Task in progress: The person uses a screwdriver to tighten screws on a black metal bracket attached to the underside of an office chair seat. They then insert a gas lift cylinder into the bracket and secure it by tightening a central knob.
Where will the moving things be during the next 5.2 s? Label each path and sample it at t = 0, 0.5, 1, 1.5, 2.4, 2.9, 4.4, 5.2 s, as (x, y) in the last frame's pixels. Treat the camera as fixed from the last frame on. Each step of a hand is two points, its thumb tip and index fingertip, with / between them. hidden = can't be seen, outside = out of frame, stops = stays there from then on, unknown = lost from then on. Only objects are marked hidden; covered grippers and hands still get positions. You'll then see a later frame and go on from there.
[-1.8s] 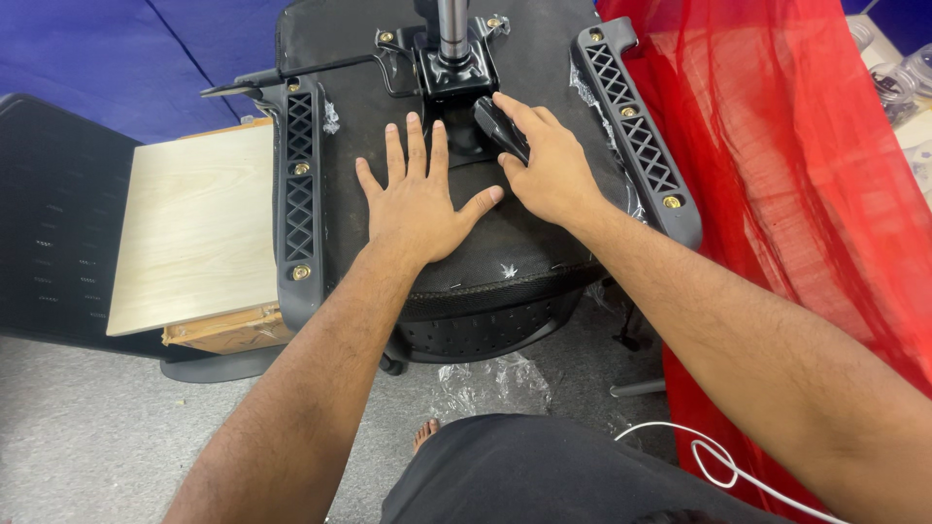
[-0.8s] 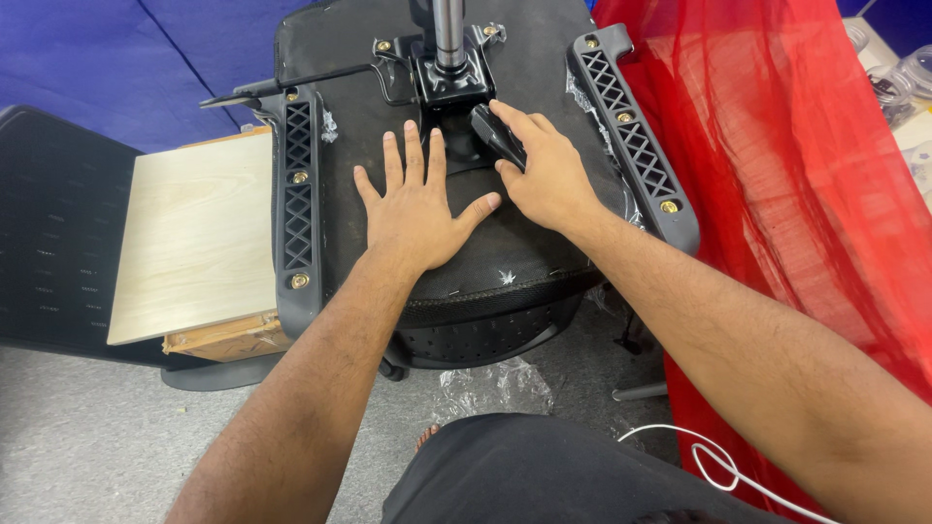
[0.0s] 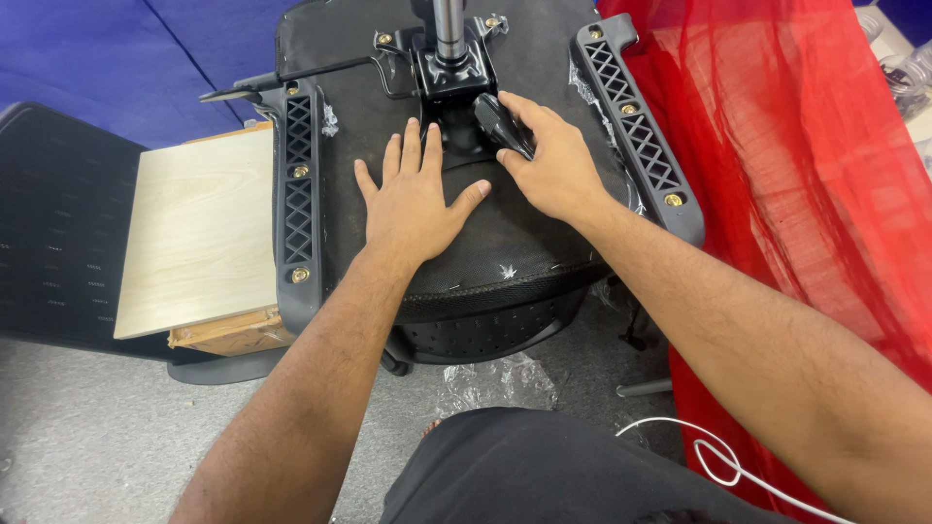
black-handled screwdriver: (505, 128) (502, 129) (504, 129) (504, 127) (592, 53) (581, 57) (564, 59) (577, 52)
left hand: (485, 187)/(428, 128) (479, 184)/(433, 132) (479, 184)/(433, 132) (477, 187)/(431, 132) (473, 179)/(474, 164) (510, 175)/(511, 143) (538, 180)/(538, 141) (539, 181)/(539, 140)
right hand: (502, 157)/(503, 93) (502, 160)/(503, 95) (500, 156)/(501, 90) (501, 156)/(505, 94) outside (582, 28)/outside (560, 42)/outside (573, 19)/outside

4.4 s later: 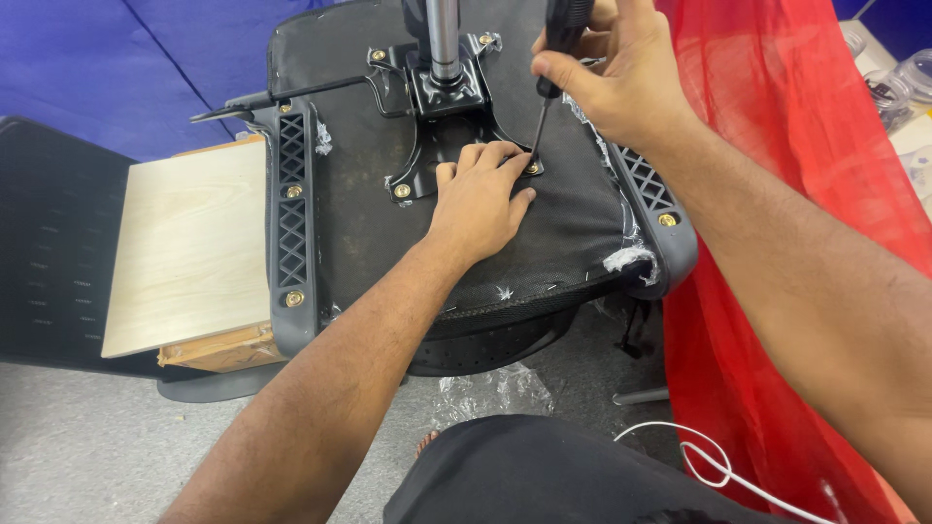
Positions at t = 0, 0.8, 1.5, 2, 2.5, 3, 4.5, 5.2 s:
right hand: (547, 64)/(575, 17) (558, 42)/(571, 23) outside/(564, 9) outside/(536, 29) outside/(531, 22) outside/(548, 15) outside/(535, 15) outside/(520, 24)

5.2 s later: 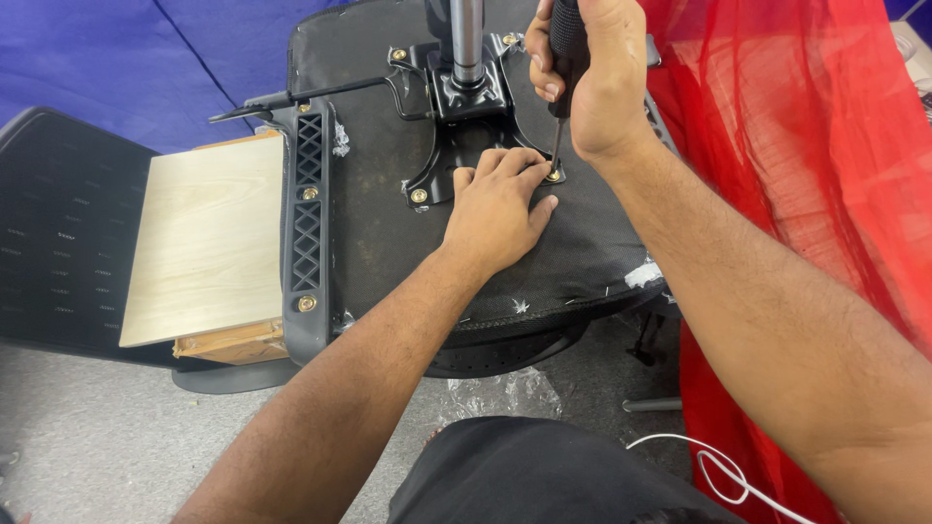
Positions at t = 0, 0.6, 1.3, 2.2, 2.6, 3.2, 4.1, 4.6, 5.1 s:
black-handled screwdriver: (562, 93) (563, 91) (574, 95) (584, 89) (583, 90) (581, 85) (584, 75) (588, 69) (577, 85)
left hand: (551, 205)/(547, 170) (552, 204)/(547, 171) (553, 186)/(546, 177) (553, 181)/(548, 178) (555, 182)/(547, 178) (559, 183)/(548, 179) stops
right hand: outside/(547, 32) outside/(548, 31) outside/(566, 28) outside/(577, 25) outside/(587, 34) outside/(579, 19) outside/(585, 1) outside/(600, 8) outside/(563, 6)

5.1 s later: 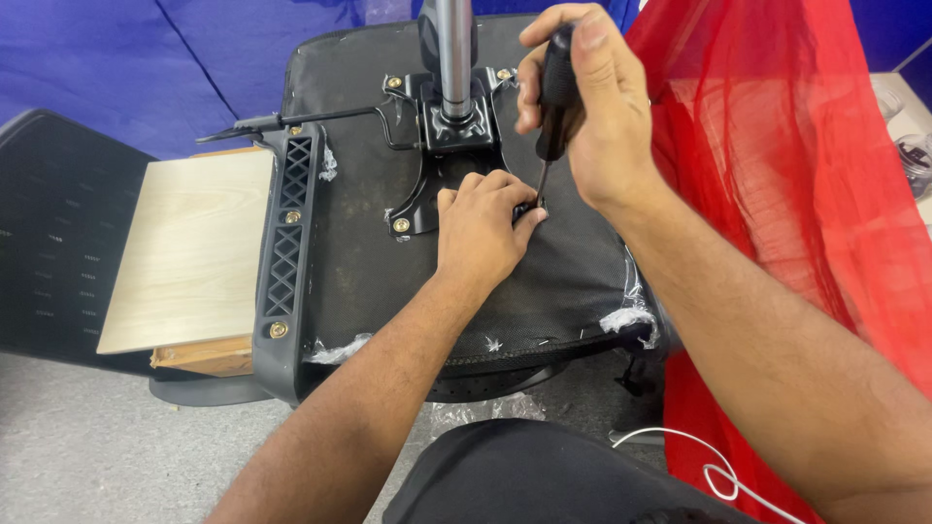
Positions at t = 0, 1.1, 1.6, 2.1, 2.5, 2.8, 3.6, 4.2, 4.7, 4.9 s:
black-handled screwdriver: (552, 134) (564, 129) (563, 122) (568, 118) (576, 124) (575, 120) (557, 125) (560, 124) (555, 120) (565, 122)
left hand: (543, 215)/(532, 207) (765, 512)/(793, 522) outside outside/(823, 509) (557, 193)/(544, 143) (547, 205)/(550, 189) (550, 216)/(543, 205) (552, 217)/(542, 207) stops
right hand: (609, 36)/(542, 61) (607, 3)/(556, 58) outside/(555, 49) outside/(566, 44) outside/(575, 48) outside/(568, 40) (589, 3)/(545, 36) outside/(549, 29) outside/(552, 30) outside/(560, 15)

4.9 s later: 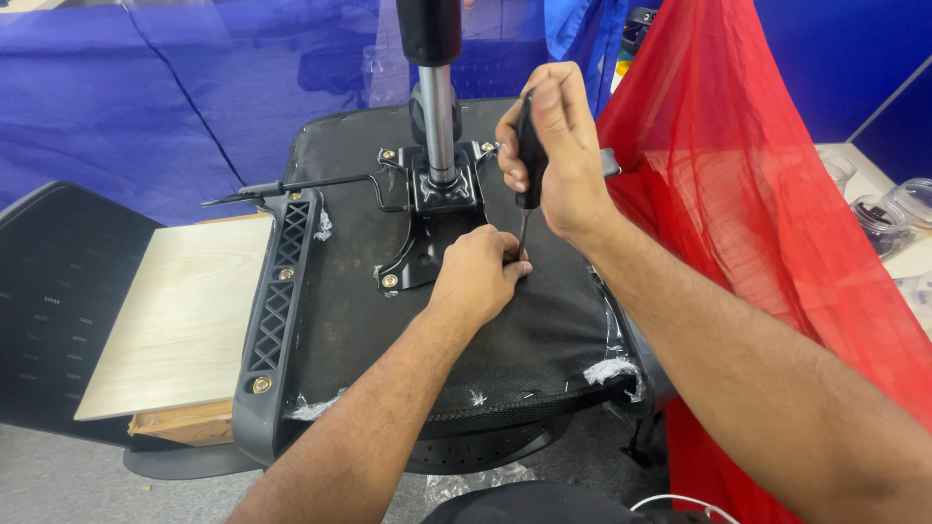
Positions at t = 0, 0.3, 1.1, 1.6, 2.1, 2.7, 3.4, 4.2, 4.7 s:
right hand: (562, 84)/(522, 99) (551, 74)/(511, 105) (511, 92)/(490, 99) (539, 80)/(516, 94) (531, 81)/(510, 88) (520, 85)/(492, 98) (517, 69)/(489, 110) (535, 81)/(516, 101) (506, 103)/(501, 95)

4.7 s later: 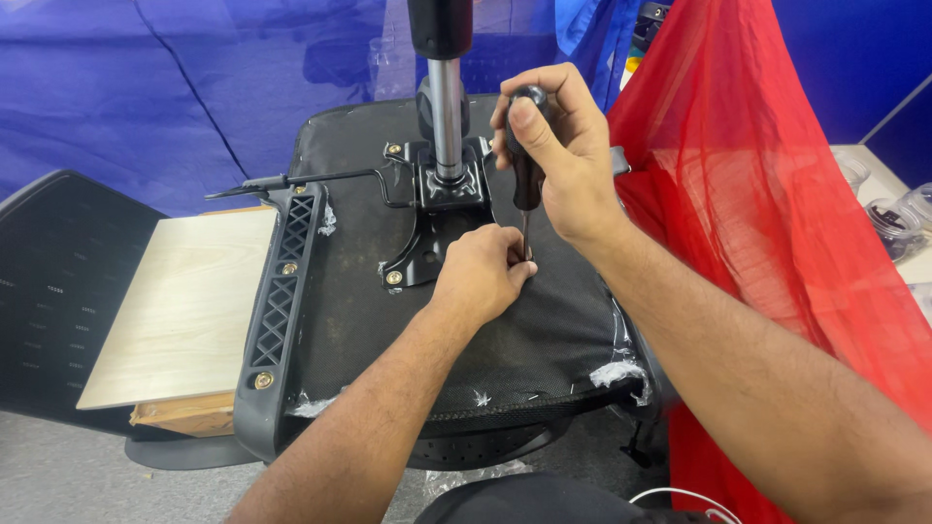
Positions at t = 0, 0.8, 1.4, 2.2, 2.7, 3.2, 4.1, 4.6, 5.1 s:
black-handled screwdriver: (527, 186) (539, 182) stops
left hand: (533, 270)/(520, 264) (531, 268)/(524, 262) (540, 202)/(541, 176) (560, 194)/(523, 203) (555, 194)/(543, 183) (556, 197)/(542, 188) (555, 197)/(536, 177) (554, 206)/(550, 172) (558, 200)/(555, 186)
right hand: (518, 100)/(512, 92) (534, 101)/(528, 68) (551, 113)/(540, 64) (522, 133)/(539, 59) (515, 135)/(530, 69) (520, 139)/(539, 59) (520, 144)/(546, 71) (520, 150)/(543, 68) (526, 139)/(545, 83)

